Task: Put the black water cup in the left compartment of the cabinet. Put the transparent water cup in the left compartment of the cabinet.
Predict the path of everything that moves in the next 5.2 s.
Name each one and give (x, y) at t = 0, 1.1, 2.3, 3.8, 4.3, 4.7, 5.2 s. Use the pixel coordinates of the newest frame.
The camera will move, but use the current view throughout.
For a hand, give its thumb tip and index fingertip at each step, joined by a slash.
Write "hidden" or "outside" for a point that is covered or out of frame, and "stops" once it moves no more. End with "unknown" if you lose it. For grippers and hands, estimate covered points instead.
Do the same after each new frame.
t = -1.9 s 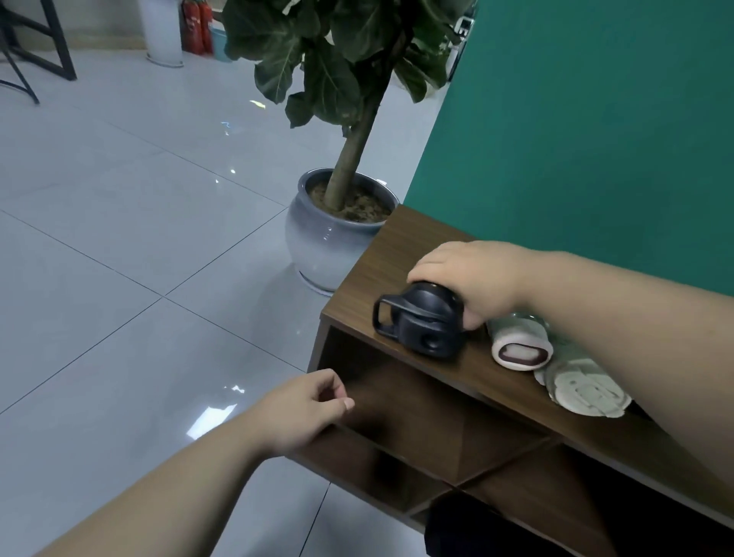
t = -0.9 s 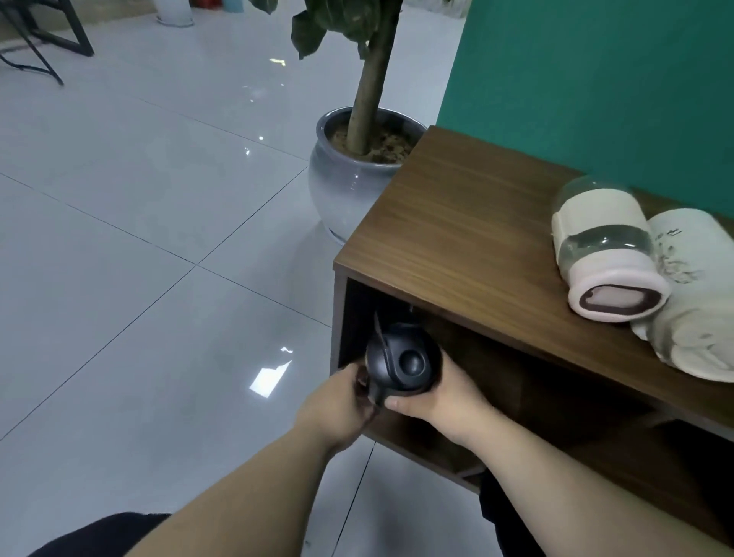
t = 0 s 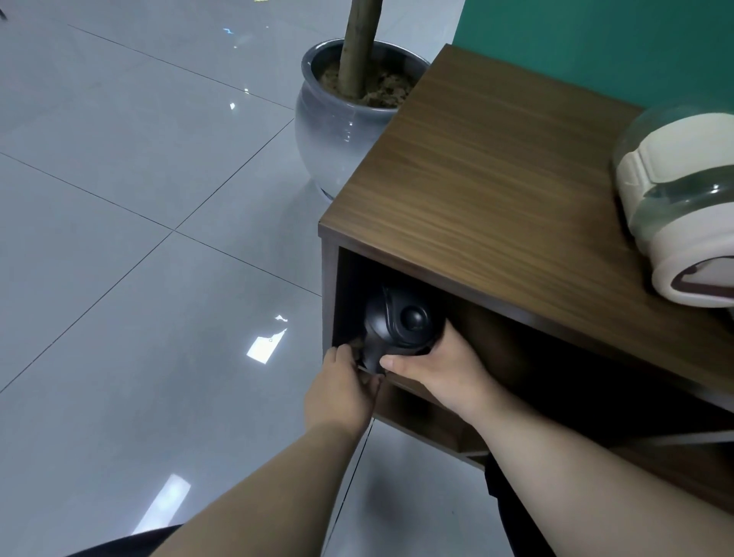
transparent cup with pink lid and cream sleeve: (684, 201) (684, 201) (715, 179) (515, 388) (495, 377) (499, 375) (505, 375)
left hand: (377, 368)/(357, 356) (360, 368)/(360, 356) (519, 443)/(491, 437) (508, 460)/(481, 392) (490, 421)/(467, 371) (486, 408)/(457, 357) (478, 411)/(457, 353)
right hand: (387, 373)/(398, 323) (372, 391)/(410, 357) (704, 212)/outside (519, 417)/(552, 349) (498, 395)/(525, 350) (501, 389)/(528, 344) (497, 386)/(543, 349)

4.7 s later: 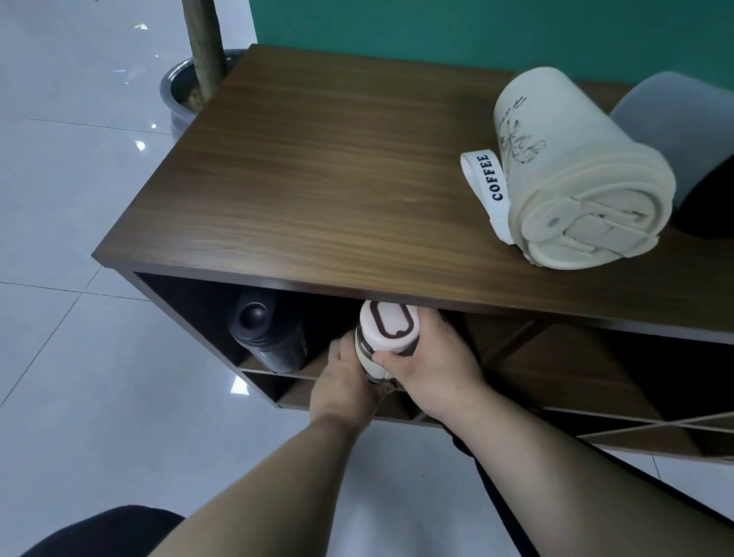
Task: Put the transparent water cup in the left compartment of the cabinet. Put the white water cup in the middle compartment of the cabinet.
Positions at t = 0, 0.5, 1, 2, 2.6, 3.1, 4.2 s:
white coffee cup with strap: (577, 169) (577, 169) (577, 169) (577, 169) (573, 145) (696, 322) (542, 356)
left hand: (390, 374)/(359, 334) (385, 378)/(358, 331) (384, 375)/(358, 330) (436, 408)/(420, 382) (471, 379)/(466, 368) (498, 438)/(495, 402) (547, 412)/(509, 361)
right hand: (373, 354)/(393, 305) (370, 352)/(409, 305) (368, 351)/(413, 309) (477, 407)/(508, 336) (494, 180)/(676, 140) outside (565, 398)/(580, 329)

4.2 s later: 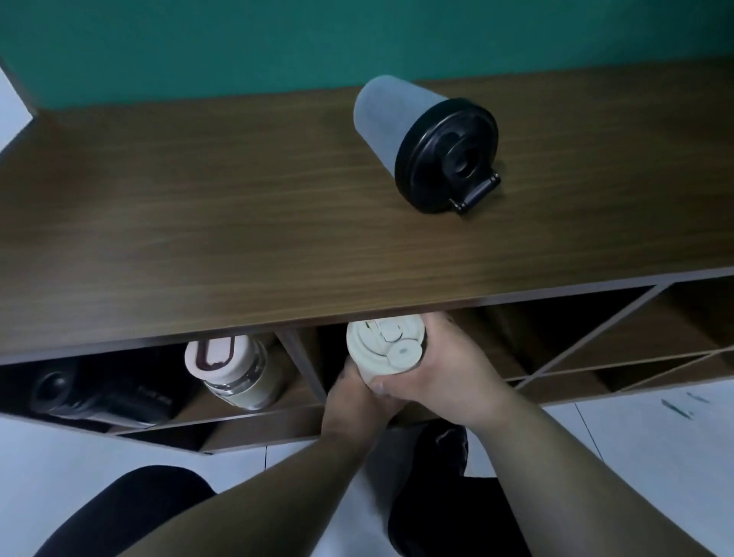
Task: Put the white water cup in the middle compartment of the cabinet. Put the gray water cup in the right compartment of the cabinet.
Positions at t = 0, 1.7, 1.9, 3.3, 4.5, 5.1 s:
gray shaker cup with black lid: (425, 140) (425, 140) (425, 140) (414, 142) (495, 338) (490, 343)
right hand: (368, 388)/(385, 317) (364, 376)/(401, 312) (371, 390)/(408, 304) (396, 138)/(521, 123) (478, 363)/(532, 295) (486, 353)/(501, 303)

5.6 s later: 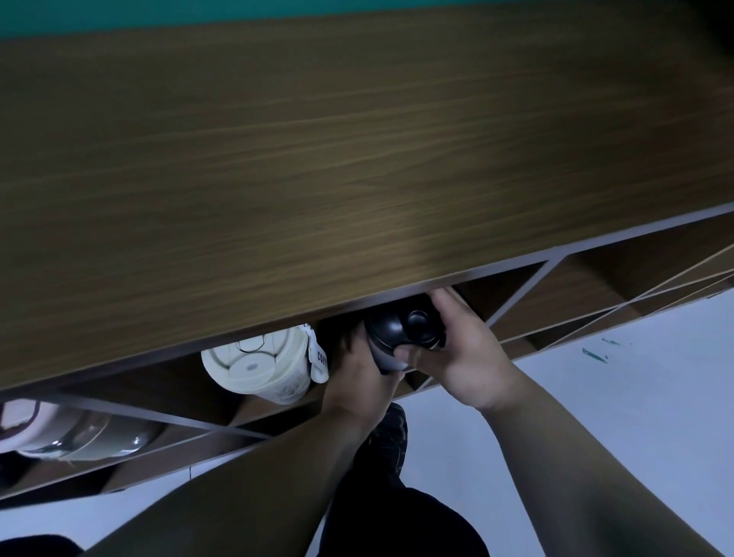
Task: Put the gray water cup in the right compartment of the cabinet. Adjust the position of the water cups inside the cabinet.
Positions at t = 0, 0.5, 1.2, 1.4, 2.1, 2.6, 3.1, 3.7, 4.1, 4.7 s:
transparent cup with pink lid and cream sleeve: (69, 430) (69, 430) (69, 430) (69, 430) (69, 430) (69, 430) (69, 430) (69, 430) (69, 430) (57, 413)
gray shaker cup with black lid: (403, 331) (404, 331) (402, 331) (402, 330) (422, 320) stops
left hand: (403, 365)/(372, 320) (407, 360)/(382, 316) (405, 357)/(385, 316) (404, 371)/(378, 320) (299, 437)/(268, 414) (284, 396)/(256, 349) (280, 393)/(251, 346) (262, 457)/(264, 421) (97, 519)/(120, 479) (62, 471)/(66, 403)
right hand: (397, 351)/(397, 293) (390, 355)/(414, 277) (389, 348)/(413, 281) (391, 352)/(421, 274) (246, 411)/(299, 302) (211, 393)/(271, 319) (214, 392)/(264, 322) (187, 436)/(222, 362) outside/(0, 440) outside/(19, 388)

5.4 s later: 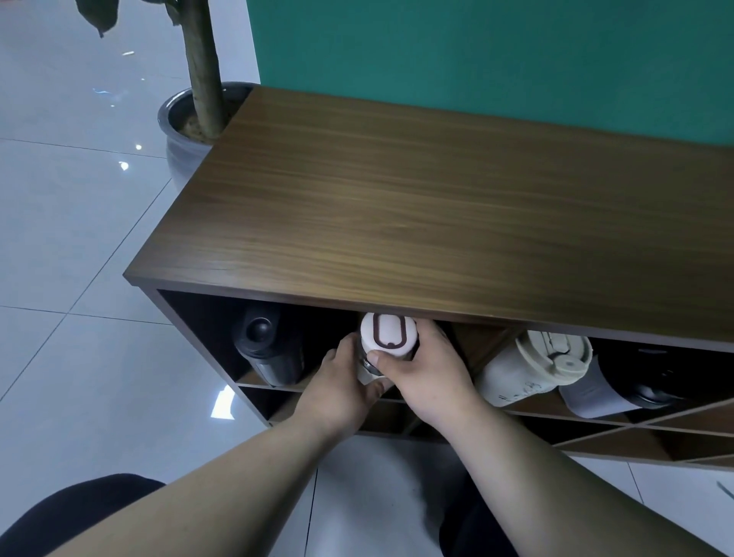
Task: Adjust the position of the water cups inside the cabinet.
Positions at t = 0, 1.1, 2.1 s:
left hand: (387, 381)/(368, 341) (283, 365)/(250, 359) (284, 368)/(257, 347)
right hand: (369, 357)/(387, 326) (251, 356)/(299, 295) (259, 358)/(303, 299)

